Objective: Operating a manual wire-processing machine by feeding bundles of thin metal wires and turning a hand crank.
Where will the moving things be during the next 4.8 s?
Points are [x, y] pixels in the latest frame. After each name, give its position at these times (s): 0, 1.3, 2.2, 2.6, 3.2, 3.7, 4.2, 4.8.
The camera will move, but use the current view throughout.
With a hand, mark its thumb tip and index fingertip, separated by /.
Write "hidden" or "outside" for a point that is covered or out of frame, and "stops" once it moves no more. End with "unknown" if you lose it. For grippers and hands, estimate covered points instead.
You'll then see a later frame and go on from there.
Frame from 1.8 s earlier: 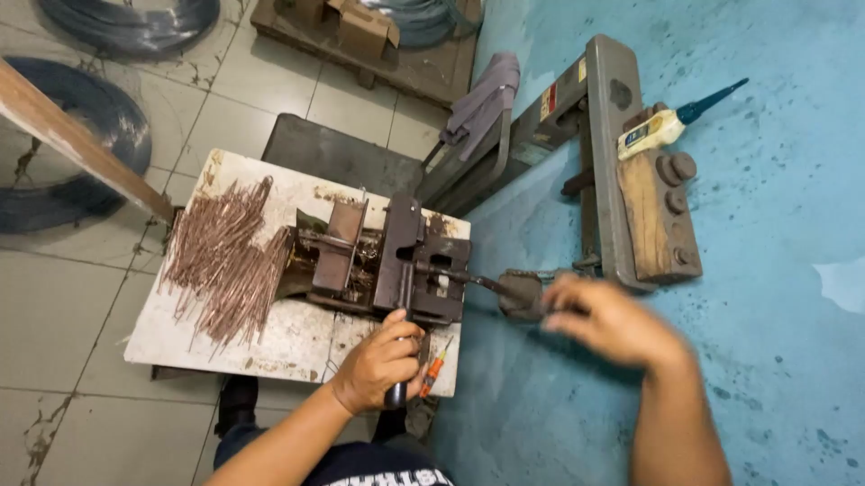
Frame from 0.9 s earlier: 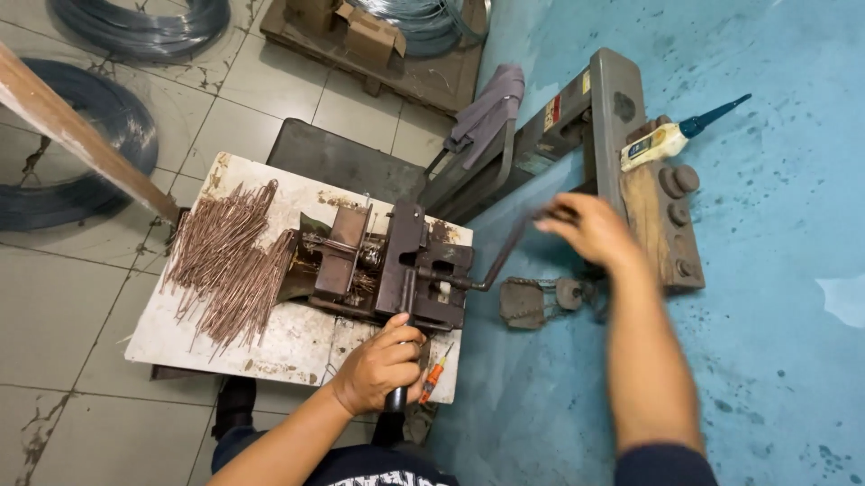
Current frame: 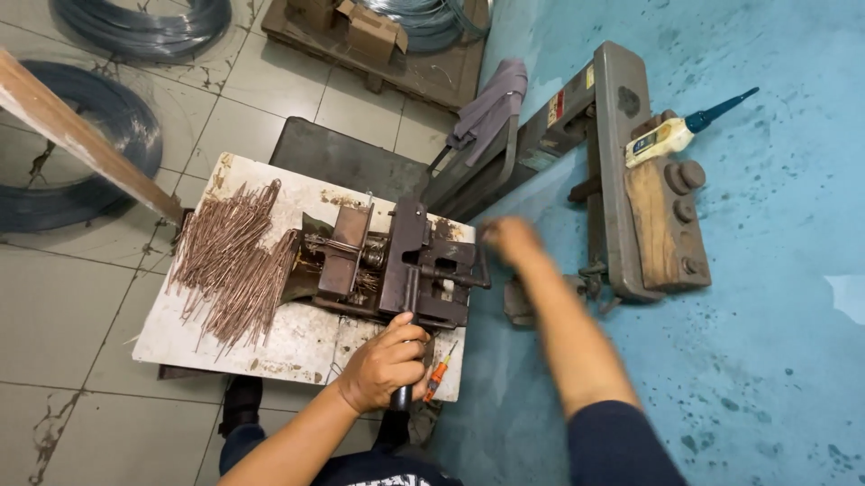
metal hand crank: [482, 257] [481, 297] [507, 334] [493, 314] [492, 294] stops
hinged clamp lever with black handle: [411, 293] [412, 287] [430, 140] [428, 124] stops
bent copper-colored wires: hidden hidden hidden hidden hidden [276, 229] [273, 215] [356, 283]
left hand: [432, 373]/[408, 378] [439, 363]/[424, 366] [464, 124]/[449, 83] [412, 151]/[421, 106] [281, 266]/[279, 255] [278, 246]/[279, 241] [275, 213]/[269, 212] [341, 274]/[331, 251]
right hand: [489, 237]/[483, 234] [439, 340]/[458, 345] [475, 352]/[494, 375] [465, 334]/[475, 330] [381, 370]/[383, 366] [379, 394]/[381, 399] [379, 384]/[380, 383] [413, 314]/[409, 312]

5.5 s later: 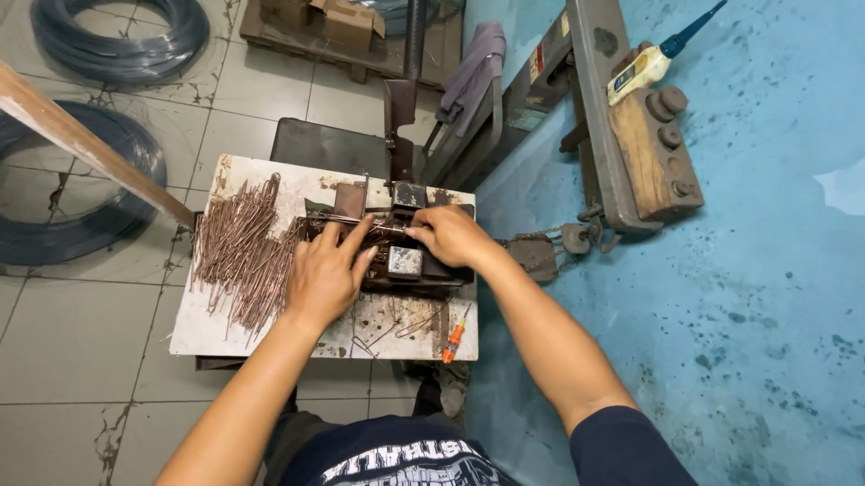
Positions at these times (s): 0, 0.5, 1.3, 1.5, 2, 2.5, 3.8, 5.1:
metal hand crank: [500, 244] [500, 244] [498, 249] [490, 251] [486, 246] [476, 275] [485, 285] [490, 210]
hinged clamp lever with black handle: [406, 88] [406, 88] [406, 88] [406, 88] [406, 88] [411, 82] [416, 259] [421, 250]
bent copper-colored wires: [376, 227] [374, 224] [376, 218] [378, 218] [394, 219] hidden hidden hidden
left hand: [371, 253]/[369, 221] [372, 243]/[368, 233] [363, 237]/[370, 229] [366, 237]/[370, 231] [367, 257]/[381, 215] [413, 105]/[386, 65] [435, 342]/[426, 340] [449, 323]/[433, 331]
right hand: [412, 231]/[414, 234] [378, 278]/[379, 279] [492, 261]/[492, 266] [482, 262]/[480, 266] [478, 267]/[477, 234] [466, 321]/[470, 307] [483, 343]/[487, 332] [495, 186]/[496, 178]

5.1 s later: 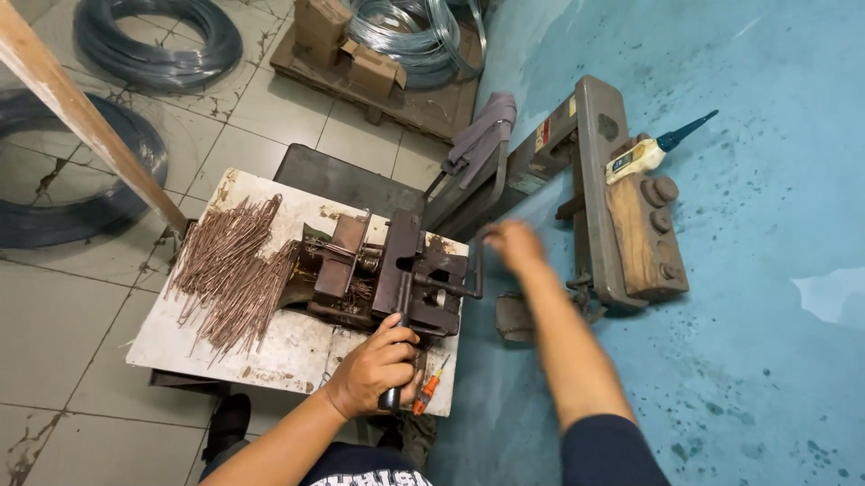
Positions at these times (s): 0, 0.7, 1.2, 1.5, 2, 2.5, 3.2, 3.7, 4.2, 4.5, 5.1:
metal hand crank: [478, 263] [495, 256] [470, 340] [513, 273] [473, 283] [487, 329] [496, 332] [484, 304] stops
hinged clamp lever with black handle: [404, 293] [404, 295] [405, 295] [407, 292] [406, 293] [432, 279] [426, 141] stops
left hand: [422, 373]/[404, 380] [423, 372]/[406, 378] [422, 372]/[403, 378] [428, 370]/[407, 378] [425, 371]/[405, 379] [480, 298]/[447, 314] [443, 128]/[435, 86] [298, 182]/[301, 175] [270, 252]/[287, 242] [268, 249]/[291, 235] [301, 216]/[294, 219]
right hand: [486, 241]/[488, 233] [516, 226]/[518, 213] [464, 408]/[482, 395] [539, 279]/[539, 269] [469, 263]/[464, 254] [452, 349]/[467, 376] [465, 345]/[465, 343] [443, 355]/[456, 344] [355, 386]/[358, 390] stops

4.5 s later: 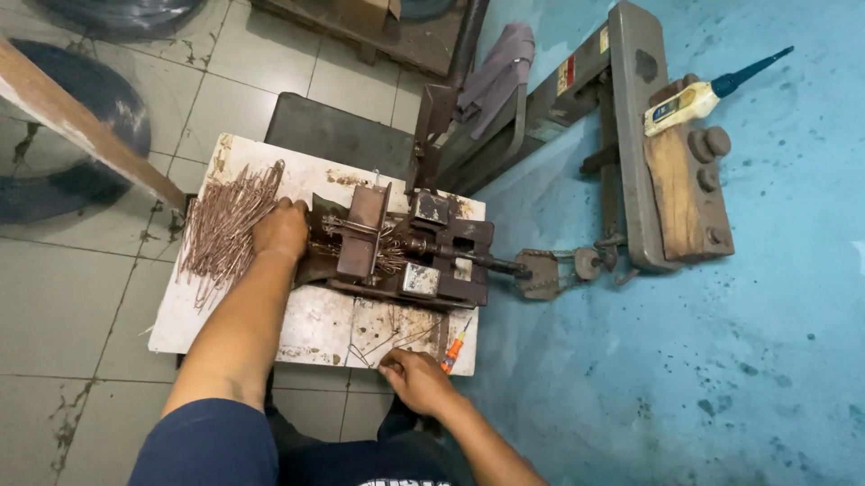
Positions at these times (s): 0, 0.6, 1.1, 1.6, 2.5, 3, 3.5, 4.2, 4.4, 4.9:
metal hand crank: [514, 271] [514, 271] [514, 271] [514, 271] [514, 271] [514, 271] [504, 277] [492, 281] [489, 283] [507, 318]
bent copper-colored wires: hidden [296, 187] [345, 268] [392, 254] [396, 241] [391, 228] [389, 227] [398, 229] hidden hidden
left hand: [277, 225]/[300, 207] [311, 190]/[303, 193] [319, 226]/[305, 222] [361, 234]/[347, 236] [391, 269]/[386, 239] [379, 247]/[382, 246] [370, 241]/[380, 233] [369, 272]/[391, 228] [397, 251]/[393, 211] [527, 36]/[505, 24]
right hand: [382, 369]/[382, 367] [387, 369]/[388, 367] [391, 342]/[395, 309] [439, 287]/[438, 280] [434, 253]/[433, 250] [374, 322]/[383, 319] [493, 291]/[498, 281] [484, 310]/[490, 293] [469, 332]/[485, 293] [506, 373]/[501, 362]

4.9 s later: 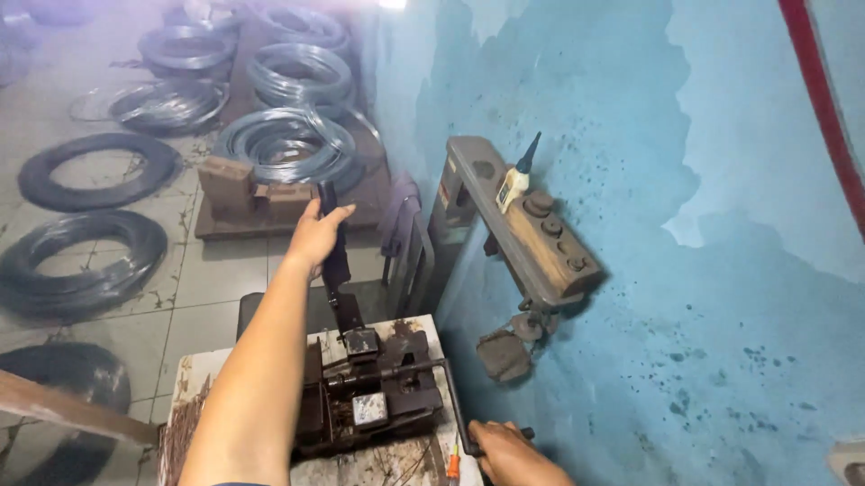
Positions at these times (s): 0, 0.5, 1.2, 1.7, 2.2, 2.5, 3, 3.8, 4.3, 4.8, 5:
metal hand crank: [456, 405] [432, 320] [424, 404] [439, 355] [429, 346] [436, 351] [427, 331] [430, 344] [430, 332] [447, 388] [466, 394]
hinged clamp lever with black handle: [335, 252] [367, 376] [375, 396] [377, 396] [375, 397] [375, 395] [375, 392] [376, 393] [373, 392] [374, 378] [373, 356]
left hand: [350, 207]/[341, 203] [408, 414]/[394, 426] [415, 452]/[401, 464] [414, 453]/[401, 464] [416, 457]/[400, 469] [415, 455]/[402, 465] [416, 452]/[406, 463] [415, 446]/[402, 463] [414, 444]/[403, 458] [417, 423]/[398, 443] [408, 338]/[390, 359]
right hand: [481, 459]/[474, 450] [453, 289]/[454, 275] [482, 457]/[477, 444] [439, 345]/[434, 340] [494, 345]/[483, 324] [437, 345]/[438, 342] [487, 327]/[479, 308] [493, 361]/[487, 341] [434, 311]/[431, 303] [442, 431]/[460, 439] [471, 438]/[500, 450]

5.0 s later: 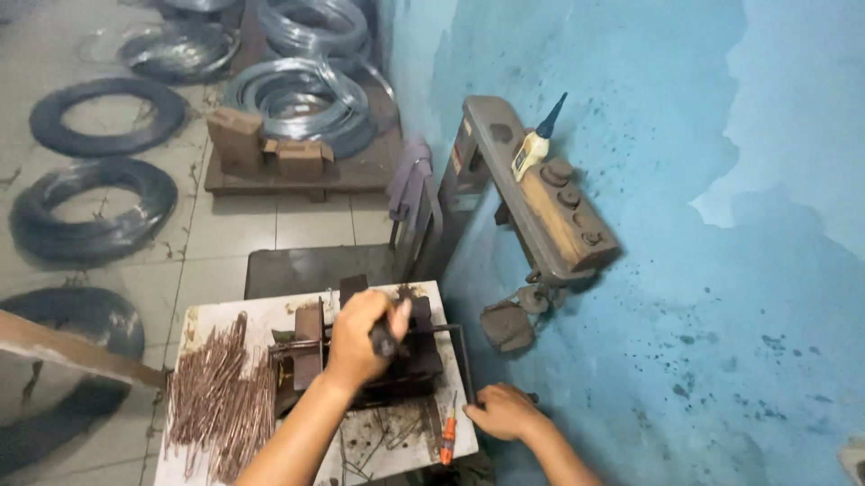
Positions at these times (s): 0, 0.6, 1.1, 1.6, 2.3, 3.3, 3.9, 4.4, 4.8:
metal hand crank: [462, 364] [466, 368] [443, 339] stops
hinged clamp lever with black handle: [370, 321] [336, 220] stops
bent copper-colored wires: hidden hidden hidden hidden [222, 365] [361, 344] [368, 339] [352, 339] [332, 342]
left hand: [406, 306]/[387, 326] [340, 219]/[321, 184] [250, 324]/[250, 314] [263, 367]/[260, 368] [215, 355]/[219, 353] [312, 371]/[305, 350] [311, 370]/[317, 349] [351, 404]/[347, 378] [331, 380]/[322, 341]
right hand: [466, 406]/[493, 419] [458, 394]/[478, 404] [431, 413]/[431, 399] [349, 480]/[345, 470] [337, 448]/[333, 427] [400, 365]/[395, 363] [409, 363]/[403, 359] [404, 337]/[398, 335] [374, 338]/[370, 336]

